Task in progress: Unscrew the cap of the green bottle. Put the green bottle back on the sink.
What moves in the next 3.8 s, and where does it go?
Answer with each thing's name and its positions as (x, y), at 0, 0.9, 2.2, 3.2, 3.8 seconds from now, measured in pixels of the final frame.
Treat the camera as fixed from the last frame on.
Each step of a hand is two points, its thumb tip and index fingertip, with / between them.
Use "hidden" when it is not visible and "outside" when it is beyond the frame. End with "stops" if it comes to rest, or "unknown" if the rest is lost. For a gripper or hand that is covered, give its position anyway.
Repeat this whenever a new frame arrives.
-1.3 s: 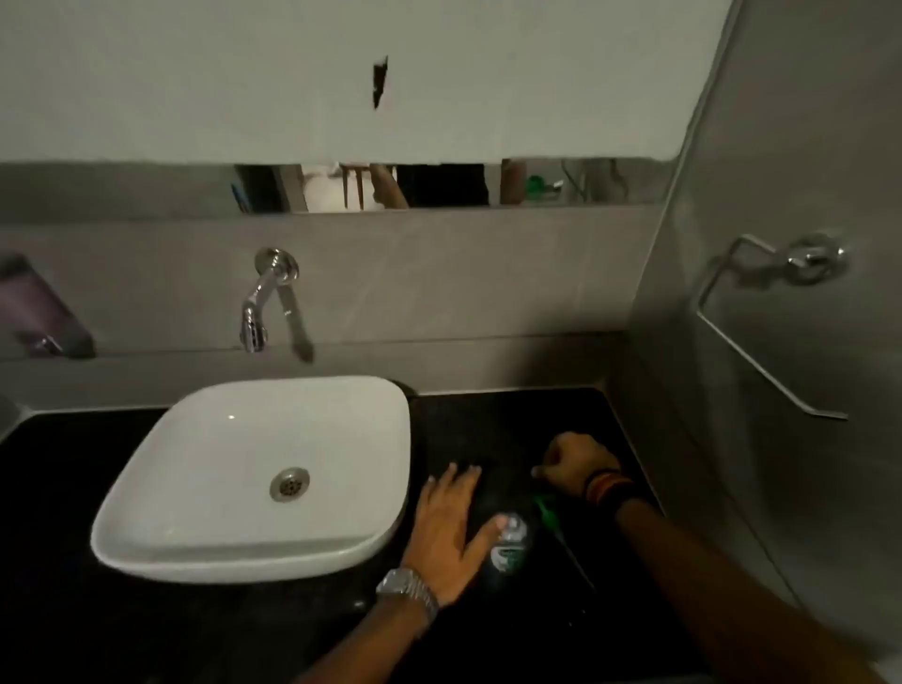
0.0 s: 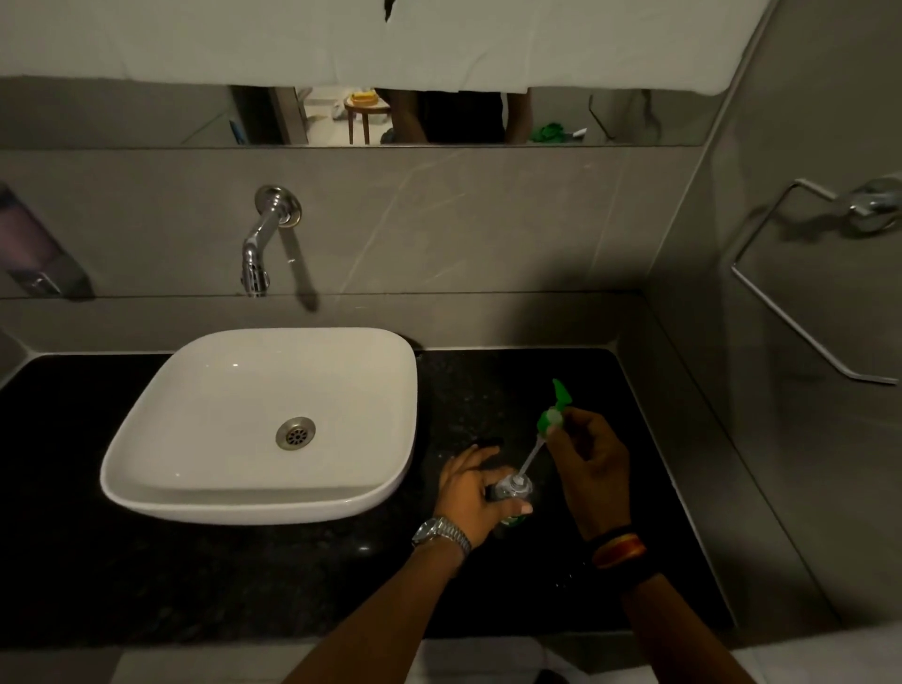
green pump cap with dip tube: (550, 422) (522, 472) (521, 471) (518, 480) (515, 480)
right hand: (547, 419)/(556, 412) (508, 487)/(517, 467) (499, 482)/(530, 475) (516, 490)/(525, 478) (509, 492)/(514, 461)

